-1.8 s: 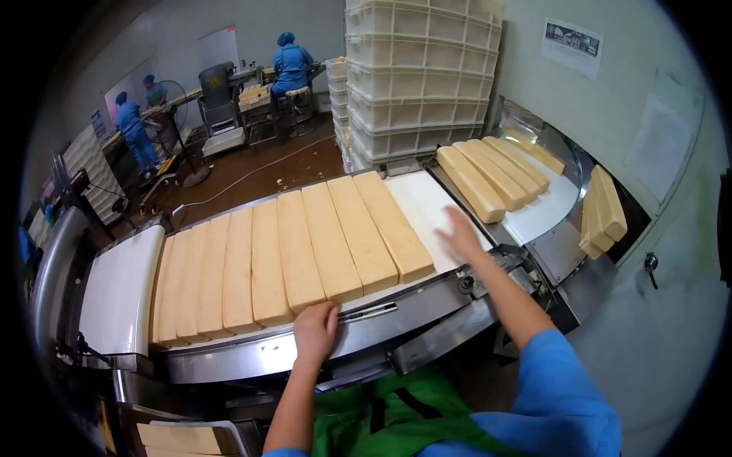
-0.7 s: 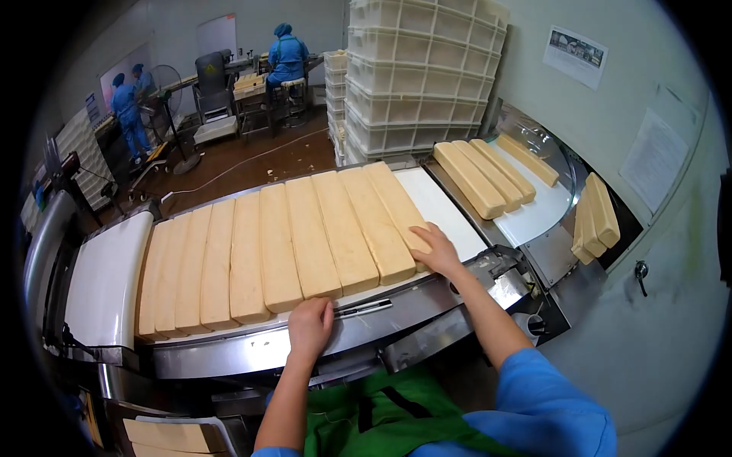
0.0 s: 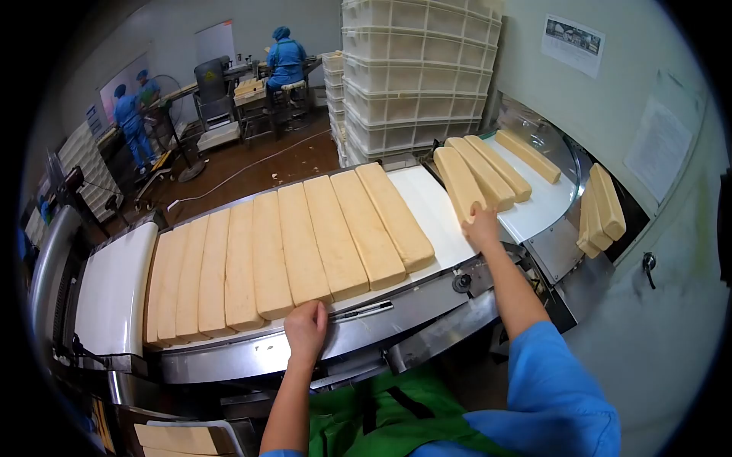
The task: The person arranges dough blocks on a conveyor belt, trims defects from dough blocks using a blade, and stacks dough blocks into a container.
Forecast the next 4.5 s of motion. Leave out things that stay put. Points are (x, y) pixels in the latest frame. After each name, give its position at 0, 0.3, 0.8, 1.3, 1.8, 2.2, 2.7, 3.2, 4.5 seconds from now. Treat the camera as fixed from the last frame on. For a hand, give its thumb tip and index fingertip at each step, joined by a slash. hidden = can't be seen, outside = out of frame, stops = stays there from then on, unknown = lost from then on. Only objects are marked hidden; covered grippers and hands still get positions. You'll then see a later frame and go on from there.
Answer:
long pale dough block: (460, 185) (430, 203) (398, 212) (385, 212) (345, 235) stops
long pale dough block: (483, 173) (483, 173) (483, 173) (483, 173) (455, 180) (455, 194) (424, 210) (416, 209) (368, 229)
long pale dough block: (500, 167) (500, 167) (500, 167) (500, 167) (500, 167) (500, 167) (500, 167) (500, 167) (465, 179)
left hand: (321, 304)/(318, 313) (324, 306)/(321, 313) (334, 310)/(333, 308) (361, 304)/(361, 297) (357, 302)/(355, 294) (352, 299)/(350, 299) (363, 318)/(358, 298) (336, 328)/(326, 308) (327, 327)/(323, 314)
right hand: (463, 225)/(472, 214) (443, 254)/(444, 238) (428, 254)/(434, 222) (423, 259)/(426, 228) (463, 211)/(475, 194) (451, 229)/(465, 213) (434, 245)/(438, 219) (417, 227)/(423, 208) (478, 214)/(489, 192)

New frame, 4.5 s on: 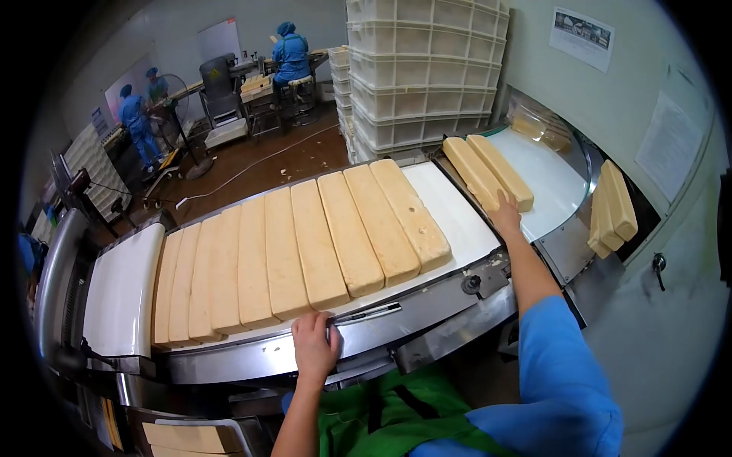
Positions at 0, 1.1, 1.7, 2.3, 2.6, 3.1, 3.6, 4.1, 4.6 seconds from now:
long pale dough block: (475, 177) (424, 206) (417, 213) (417, 213) (417, 213) (408, 217) (409, 250) (258, 363) (278, 353)
long pale dough block: (501, 171) (501, 171) (475, 187) (453, 202) (430, 203) (444, 205) (444, 205) (422, 212) (333, 278)
left hand: (333, 329)/(328, 317) (336, 329)/(330, 314) (334, 328)/(330, 316) (335, 327)/(330, 314) (335, 326)/(330, 315) (337, 328)/(332, 316) (363, 312)/(357, 289) (253, 387)/(267, 363) (266, 376)/(281, 356)
right hand: (488, 212)/(499, 189) (438, 256)/(441, 228) (494, 218)/(502, 199) (466, 234)/(473, 206) (451, 239)/(450, 211) (428, 252)/(438, 244) (426, 282)/(429, 243) (445, 248)/(442, 220) (394, 304)/(390, 289)

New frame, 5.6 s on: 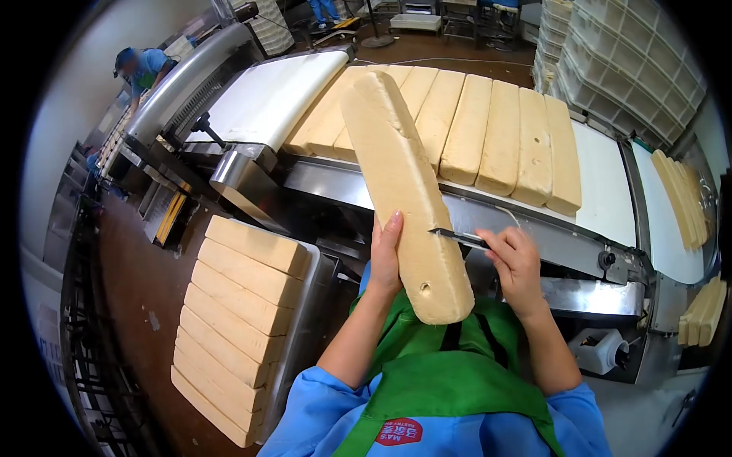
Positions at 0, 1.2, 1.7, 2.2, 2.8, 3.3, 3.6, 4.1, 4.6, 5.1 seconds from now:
long pale dough block: (405, 197) (413, 188) (373, 168) (394, 159) (549, 138) (580, 154) (550, 141) (514, 142) stops
long pale dough block: (675, 199) (675, 199) (675, 199) (675, 199) (675, 199) (675, 199) (675, 199) (624, 175) (595, 165) (531, 141)
thin metal trimming blade: (461, 238) (459, 264) (519, 221) (539, 223) stops
left hand: (391, 212)/(401, 197) (391, 200)/(411, 191) (366, 178)/(367, 162) (398, 173)/(379, 154) (524, 176)/(518, 142) (487, 203)/(485, 188) (489, 204)/(488, 185) unknown
right hand: (487, 253)/(479, 233) (488, 272)/(483, 254) (537, 235)/(538, 223) (488, 263)/(496, 264) (590, 242)/(551, 212) (571, 201)/(586, 178) (542, 188)/(547, 169) unknown

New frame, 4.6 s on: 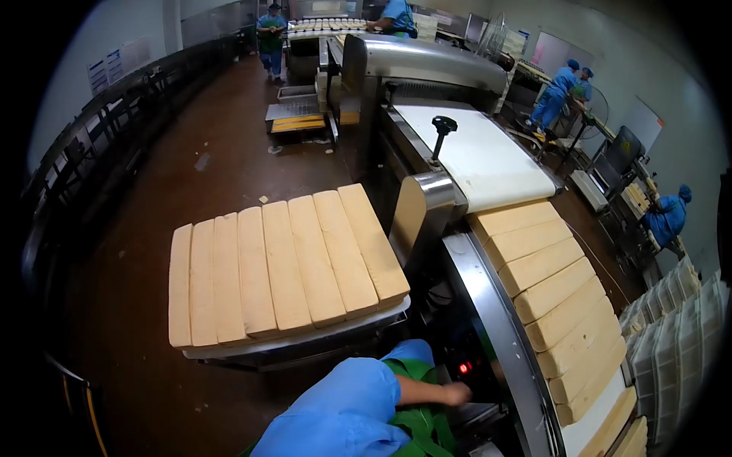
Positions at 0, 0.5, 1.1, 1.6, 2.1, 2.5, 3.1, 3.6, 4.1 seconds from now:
long pale dough block: (610, 423) (601, 383) (600, 381) (598, 389) stops
left hand: (464, 402)/(464, 402) (458, 374)/(458, 377) (451, 347)/(447, 351) (443, 356)/(449, 365) (442, 371)/(444, 376) (445, 379)/(447, 383) (444, 380)/(445, 384) (459, 364)/(459, 365) (476, 379)/(474, 377)
right hand: outside/(602, 455) (583, 415)/(597, 408) (585, 414)/(593, 409) (588, 414)/(595, 409) (573, 435)/(585, 433) (570, 442)/(581, 438) (568, 444)/(577, 439) stops

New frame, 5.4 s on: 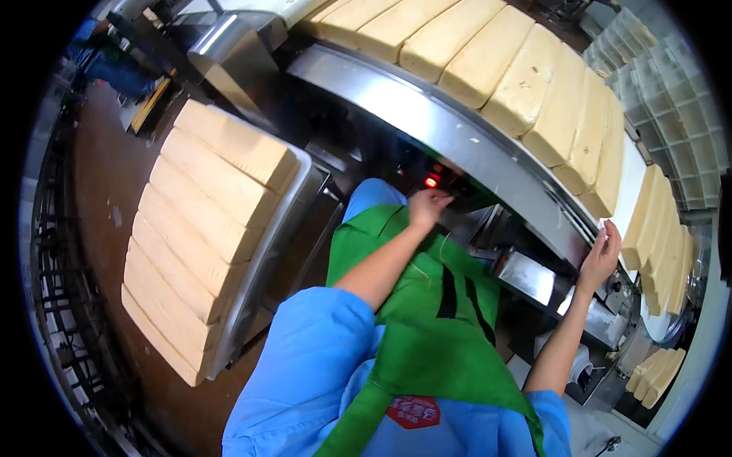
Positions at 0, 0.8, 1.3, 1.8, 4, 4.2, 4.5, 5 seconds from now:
long pale dough block: (640, 217) (670, 221) (713, 221) stops
long pale dough block: hidden (681, 258) (681, 258) (681, 258) hidden (657, 195) (499, 107) (216, 136)
left hand: (452, 199)/(444, 196) (418, 213)/(416, 221) (414, 213)/(413, 217) (422, 212)/(419, 213) unknown
right hand: (604, 229)/(606, 222) (631, 242)/(648, 237) (637, 221)/(647, 221) (638, 247)/(644, 244) unknown

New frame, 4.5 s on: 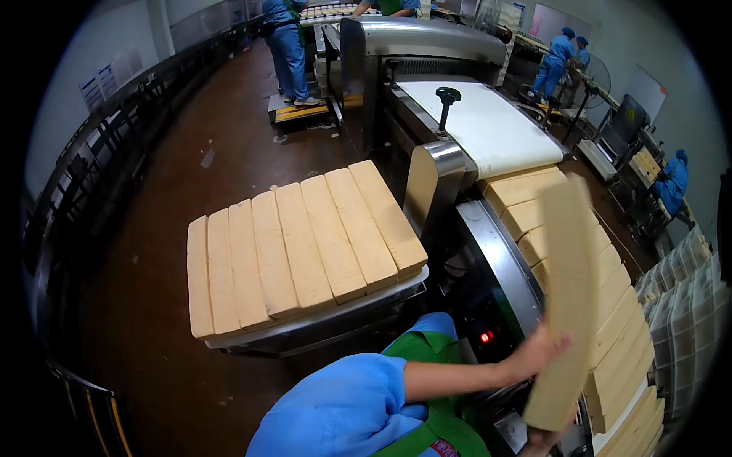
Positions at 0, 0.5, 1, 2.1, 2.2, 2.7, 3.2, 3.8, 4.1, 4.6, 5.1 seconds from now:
long pale dough block: (568, 303) (390, 210) (386, 201) (451, 249) stops
long pale dough block: hidden hidden hidden (645, 380) (622, 364) (562, 328) (554, 353) (560, 359) (545, 344) (554, 354) (553, 362)
long pale dough block: hidden hidden hidden hidden hidden (640, 418) (650, 400) (651, 393) stops
long pale dough block: hidden hidden hidden hidden hidden hidden hidden (650, 419) (638, 424) (636, 395) (624, 392)
left hand: (569, 338)/(561, 304) (383, 205)/(367, 194) (374, 196)/(370, 194) (613, 355)/(606, 349) (594, 331)/(592, 331) (509, 291)/(530, 295) (511, 314)/(524, 320) (509, 336)/(516, 332) (494, 320)/(505, 318) (504, 328)/(514, 328) (504, 333)/(514, 332)
right hand: (576, 407)/(568, 386) (568, 393)/(560, 378) (563, 406)/(560, 392) (580, 435)/(604, 413) (577, 438)/(600, 418) (616, 450)/(621, 448) (606, 408)/(621, 407) (618, 426)/(629, 427) (611, 450)/(620, 450) (603, 419)/(621, 413) (612, 437)/(623, 439)

